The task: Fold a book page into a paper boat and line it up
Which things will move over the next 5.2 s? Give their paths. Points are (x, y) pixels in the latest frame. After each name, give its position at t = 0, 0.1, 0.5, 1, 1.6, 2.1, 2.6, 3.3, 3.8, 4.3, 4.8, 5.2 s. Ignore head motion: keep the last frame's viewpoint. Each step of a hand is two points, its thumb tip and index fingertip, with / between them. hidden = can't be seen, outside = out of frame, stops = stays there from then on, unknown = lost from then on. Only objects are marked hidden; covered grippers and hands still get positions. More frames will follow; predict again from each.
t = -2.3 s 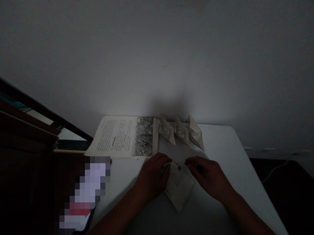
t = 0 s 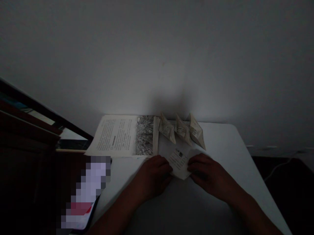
partly folded book page: (180, 162) (180, 162) (182, 166) (180, 170) (178, 177) (180, 181) (183, 189) (184, 194) (185, 198) (183, 194) (182, 186) (180, 182)
left hand: (170, 177)/(173, 174) (169, 175)/(171, 173) (173, 185)/(176, 173) (175, 174)/(174, 174) (175, 165)/(175, 170) (174, 164)/(175, 172) (181, 174)/(178, 187) (180, 173)/(178, 184) (180, 172)/(177, 182) (180, 172)/(177, 181) (176, 168)/(174, 175) (174, 167)/(173, 168)
right hand: (193, 175)/(188, 173) (194, 175)/(188, 173) (192, 178)/(189, 173) (195, 177)/(192, 171) (187, 171)/(190, 176) (187, 171)/(189, 174) (187, 175)/(187, 176) (187, 176)/(190, 184) (188, 174)/(188, 181) (188, 172)/(188, 178) (186, 171)/(188, 175) (186, 169)/(185, 173)

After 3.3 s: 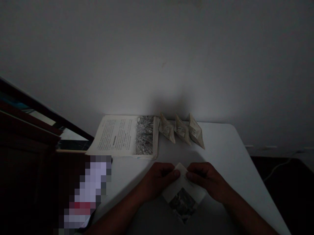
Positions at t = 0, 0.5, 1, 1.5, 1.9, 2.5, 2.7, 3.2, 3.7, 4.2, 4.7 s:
partly folded book page: (184, 193) (184, 196) (183, 192) (182, 185) (180, 181) (180, 185) (180, 184) (179, 176) (180, 175) (181, 168) (179, 166)
left hand: (180, 172)/(177, 183) (179, 171)/(177, 181) (180, 171)/(177, 180) (176, 167)/(173, 174) (174, 166)/(173, 167) (176, 169)/(177, 168) (177, 170)/(178, 168) (179, 170)/(178, 167) (171, 164)/(169, 154) (166, 162)/(167, 156) (176, 176)/(177, 167)
right hand: (186, 174)/(190, 183) (187, 172)/(187, 180) (187, 171)/(187, 177) (186, 170)/(187, 174) (185, 168)/(184, 172) (187, 167)/(187, 164) (187, 169)/(186, 164) (193, 161)/(192, 162) (193, 166)/(196, 169) (196, 167)/(193, 168) (191, 175)/(185, 173)

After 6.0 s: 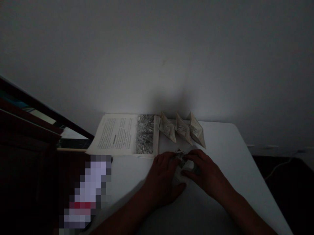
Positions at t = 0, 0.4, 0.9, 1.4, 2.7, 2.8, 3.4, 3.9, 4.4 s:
partly folded book page: (182, 167) (182, 169) (184, 172) (184, 179) (183, 181) (183, 182) (183, 177) (182, 177) (180, 176)
left hand: (182, 186)/(183, 161) (184, 187)/(182, 160) (181, 187)/(182, 159) (178, 171)/(178, 166) (179, 163)/(174, 169) (178, 164)/(174, 168) (178, 197)/(182, 183) (172, 190)/(173, 187) (166, 180)/(168, 178)
right hand: (185, 172)/(184, 159) (187, 182)/(185, 158) (188, 176)/(187, 159) (187, 170)/(187, 164) (185, 163)/(187, 167) (185, 162)/(186, 165) (198, 171)/(191, 168) (198, 186)/(192, 181) (197, 180)/(192, 178)

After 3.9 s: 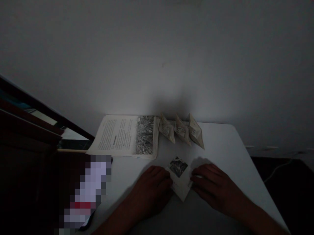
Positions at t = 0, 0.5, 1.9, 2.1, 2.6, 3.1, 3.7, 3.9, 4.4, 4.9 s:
left hand: (171, 191)/(172, 187) (166, 180)/(167, 178) (166, 169)/(167, 170) (166, 168)/(166, 170) (166, 168)/(164, 171) (166, 168)/(164, 171) (167, 171)/(162, 171) (169, 175)/(161, 173) (165, 172)/(160, 174) (158, 170)/(156, 173)
right hand: (197, 187)/(191, 181) (196, 180)/(191, 178) (188, 169)/(192, 173) stops

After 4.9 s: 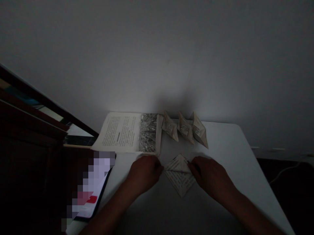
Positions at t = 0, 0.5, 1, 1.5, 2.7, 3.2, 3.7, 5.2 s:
partly folded book page: (181, 174) (180, 175) (180, 174) (180, 174) (180, 174) (184, 176) (184, 175) (190, 172)
left hand: (161, 167)/(159, 170) (162, 170)/(162, 171) (161, 168)/(161, 170) (161, 168)/(160, 169) (169, 169)/(165, 164) (182, 161)/(183, 153) (183, 160)/(183, 158) (184, 158)/(178, 151)
right hand: (190, 165)/(195, 170) (191, 165)/(194, 170) (190, 165)/(194, 170) (190, 164)/(195, 170) (191, 164)/(194, 170) (192, 164)/(195, 169) (192, 165)/(195, 171) (188, 169)/(187, 165)

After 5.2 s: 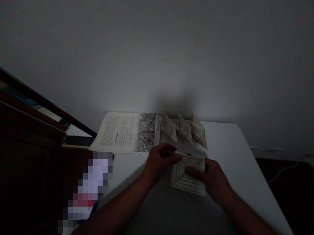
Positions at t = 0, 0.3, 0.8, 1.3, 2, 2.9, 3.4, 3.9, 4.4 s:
partly folded book page: (188, 173) (191, 169) (191, 169) (193, 165) (192, 163) (191, 169) (189, 169) stops
left hand: (182, 158)/(176, 152) (188, 173)/(187, 168) (187, 171)/(185, 172) (186, 168)/(183, 171) (184, 165)/(182, 171) (185, 166)/(179, 173) (188, 166)/(185, 163) stops
right hand: (187, 170)/(185, 166) (189, 167)/(188, 161) (191, 166)/(189, 160) (194, 163)/(193, 155) (195, 162)/(193, 155) (198, 161)/(199, 163) (195, 160)/(196, 164) stops

